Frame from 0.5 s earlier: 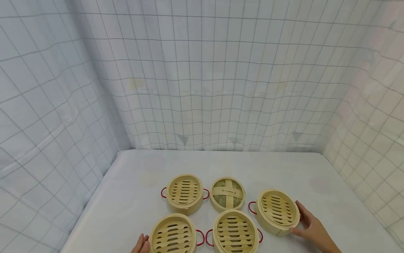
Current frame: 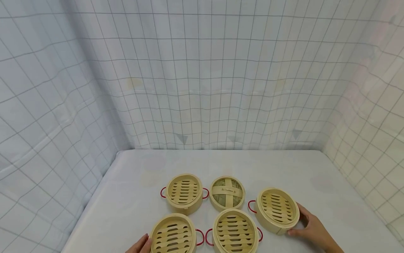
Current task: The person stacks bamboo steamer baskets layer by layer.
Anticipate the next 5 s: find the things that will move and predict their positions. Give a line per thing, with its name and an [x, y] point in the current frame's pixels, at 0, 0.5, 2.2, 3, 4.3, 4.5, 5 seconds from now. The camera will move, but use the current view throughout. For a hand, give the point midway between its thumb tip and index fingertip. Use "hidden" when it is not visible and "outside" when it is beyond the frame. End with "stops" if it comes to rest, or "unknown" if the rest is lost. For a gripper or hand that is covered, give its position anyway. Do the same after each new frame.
bamboo steamer basket with red handles: [173, 238] [173, 237] [169, 236] [208, 204] [264, 189] [268, 190] [278, 195]

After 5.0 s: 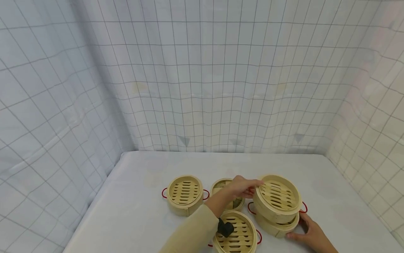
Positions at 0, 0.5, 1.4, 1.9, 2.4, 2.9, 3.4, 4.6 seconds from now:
bamboo steamer basket with red handles: [278, 197] [279, 199] [284, 202] [285, 203] stops
left hand: [253, 187] [255, 188] [259, 190] [259, 193] stops

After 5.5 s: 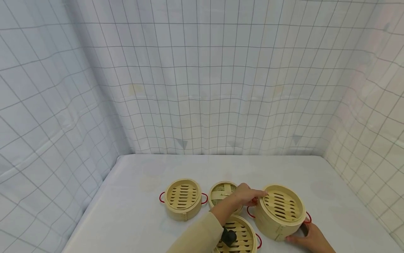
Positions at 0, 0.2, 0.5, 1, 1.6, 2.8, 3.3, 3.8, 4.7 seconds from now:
left hand: [255, 196] [255, 196] [255, 197] [252, 196] [224, 204] [209, 236] [207, 241] [208, 241] [214, 237]

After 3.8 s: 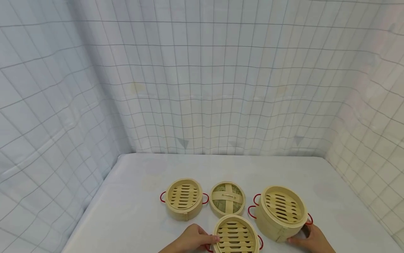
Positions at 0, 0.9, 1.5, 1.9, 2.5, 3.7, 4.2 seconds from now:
bamboo steamer basket with red handles: [235, 238] [237, 238] [240, 232] [240, 219] [258, 205] [286, 195] [288, 197]
left hand: [209, 242] [215, 237] [214, 230] [214, 216] [233, 200] [259, 189] [260, 189]

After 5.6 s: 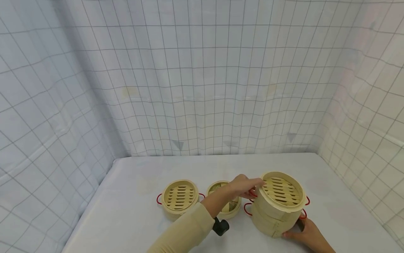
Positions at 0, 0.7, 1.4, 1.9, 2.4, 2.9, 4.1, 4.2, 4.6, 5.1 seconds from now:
left hand: [254, 188] [254, 188] [254, 187] [254, 186] [254, 187] [254, 187] [199, 190] [192, 190] [163, 187] [152, 193]

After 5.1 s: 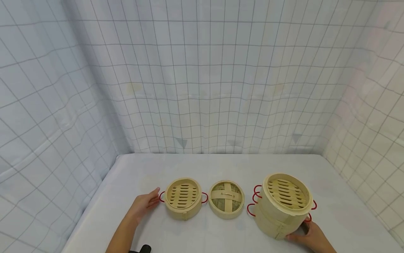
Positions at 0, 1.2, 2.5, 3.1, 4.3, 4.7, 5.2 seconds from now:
bamboo steamer basket with red handles: [184, 197] [183, 196] [192, 180] [231, 166] [293, 182] stops
left hand: [155, 191] [160, 194] [171, 180] [207, 164] [264, 174] stops

